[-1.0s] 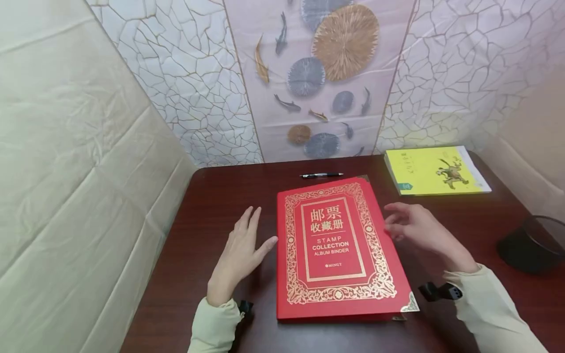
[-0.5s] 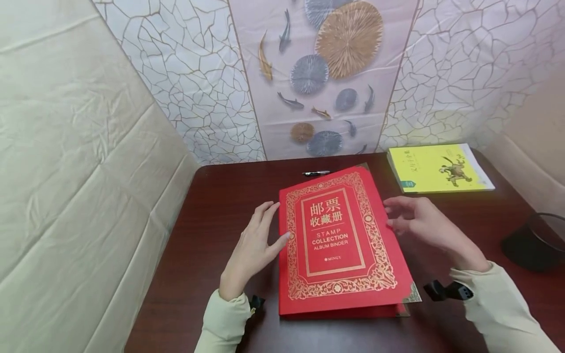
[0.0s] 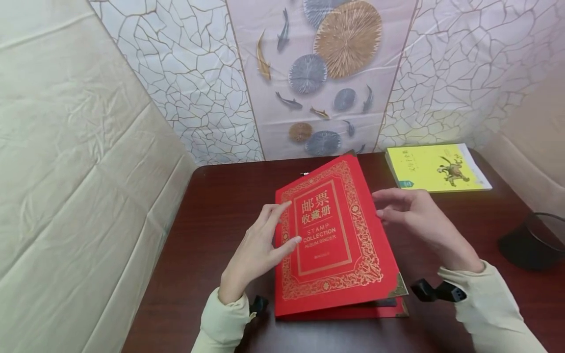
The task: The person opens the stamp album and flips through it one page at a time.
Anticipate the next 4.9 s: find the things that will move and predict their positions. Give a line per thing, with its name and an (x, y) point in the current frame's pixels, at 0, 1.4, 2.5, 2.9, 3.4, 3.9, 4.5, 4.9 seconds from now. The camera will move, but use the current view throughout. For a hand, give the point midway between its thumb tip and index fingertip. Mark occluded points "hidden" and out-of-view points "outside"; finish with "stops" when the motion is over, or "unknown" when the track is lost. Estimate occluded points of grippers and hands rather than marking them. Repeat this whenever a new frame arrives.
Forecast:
red stamp album binder: (334, 243) (322, 249) (313, 249) (309, 250) (295, 248) (286, 251) (281, 256) (279, 256)
left hand: (301, 223) (339, 248) (279, 248) (261, 254) (230, 255) (201, 257) (180, 261) (170, 265)
right hand: (377, 204) (327, 191) (350, 206) (352, 208) (349, 212) (351, 217) (354, 219) (354, 221)

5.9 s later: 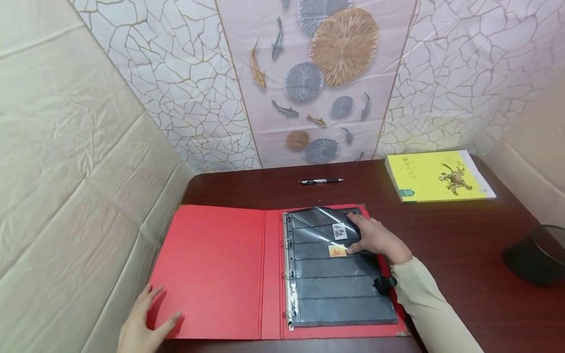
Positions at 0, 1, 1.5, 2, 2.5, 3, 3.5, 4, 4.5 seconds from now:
black album page with white and orange stamps: (339, 263) (340, 264) (340, 263) (339, 260) (336, 257) (330, 250) (322, 248) (309, 246) (297, 254)
left hand: (180, 300) (252, 305) (258, 309) (259, 305) (260, 299) (261, 297) (262, 298) (254, 274) (277, 248)
right hand: (350, 231) (354, 229) (357, 224) (373, 229) (373, 244) (361, 230) (342, 220) (323, 220) (302, 220)

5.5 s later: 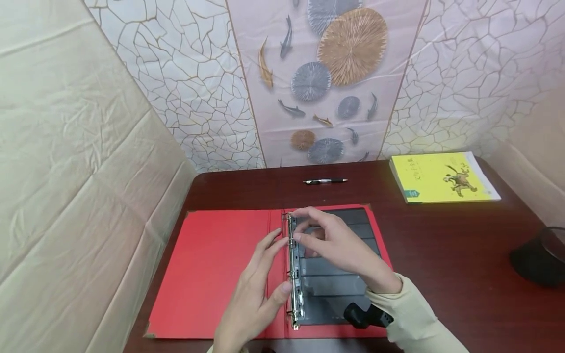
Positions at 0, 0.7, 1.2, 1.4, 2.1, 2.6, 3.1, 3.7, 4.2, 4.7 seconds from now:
black album page with white and orange stamps: (288, 245) (269, 248) (259, 253) (256, 256) (248, 265) (250, 268) stops
black album page with orange and gray-blue stamps: (337, 274) (337, 274) (337, 274) (337, 274) (337, 274) (337, 274) (349, 264) (349, 264) (352, 265) (352, 266)
left hand: (297, 256) (273, 265) (247, 267) (238, 269) (215, 278) (216, 291) (219, 298) (233, 299) (254, 305) (256, 305)
right hand: (298, 226) (340, 216) (348, 212) (349, 213) (347, 219) (352, 226) (354, 226) (354, 232) (354, 233) (358, 230)

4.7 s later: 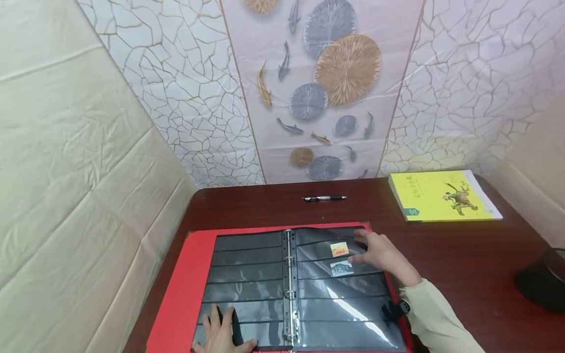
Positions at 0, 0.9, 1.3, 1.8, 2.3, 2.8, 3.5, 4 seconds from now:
black album page with orange and gray-blue stamps: (343, 284) (342, 281) (341, 279) (340, 275) (336, 272) (327, 267) (312, 266) (299, 272)
left hand: (251, 324) (251, 325) (251, 325) (251, 323) (251, 322) (251, 322) (261, 287) (282, 265)
right hand: (356, 246) (364, 247) (373, 249) (375, 250) (366, 241) (347, 231) (319, 226) (300, 224)

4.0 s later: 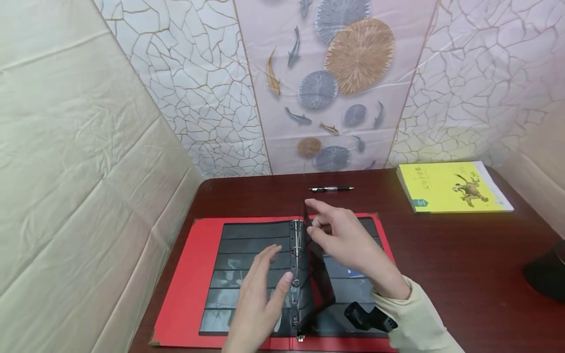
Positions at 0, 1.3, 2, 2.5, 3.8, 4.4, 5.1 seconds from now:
black album page with orange and gray-blue stamps: (313, 263) (285, 249) (265, 256) (256, 265) (253, 273) (253, 276) (256, 277)
black album page with yellow and dark blue stamps: (351, 284) (351, 284) (351, 284) (351, 284) (351, 284) (351, 272) (351, 274)
left hand: (293, 256) (288, 270) (246, 268) (227, 276) (212, 288) (215, 293) (231, 288)
right hand: (311, 215) (335, 221) (345, 219) (347, 229) (361, 236) (365, 239) (365, 240)

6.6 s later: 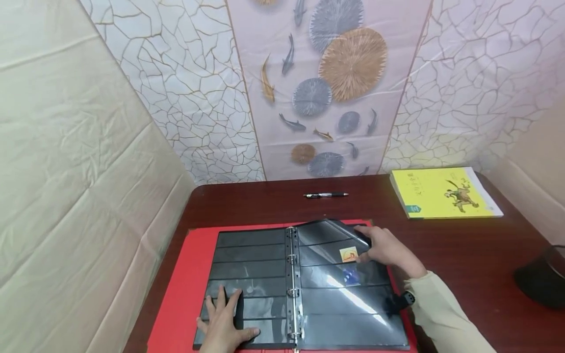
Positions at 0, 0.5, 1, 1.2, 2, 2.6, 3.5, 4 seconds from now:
black album page with yellow and dark blue stamps: (347, 281) (347, 283) (346, 280) (347, 279) (345, 276) (337, 267) (315, 260) (303, 263)
right hand: (360, 245) (368, 240) (372, 236) (374, 238) (376, 248) (359, 231) (320, 217) (301, 217)

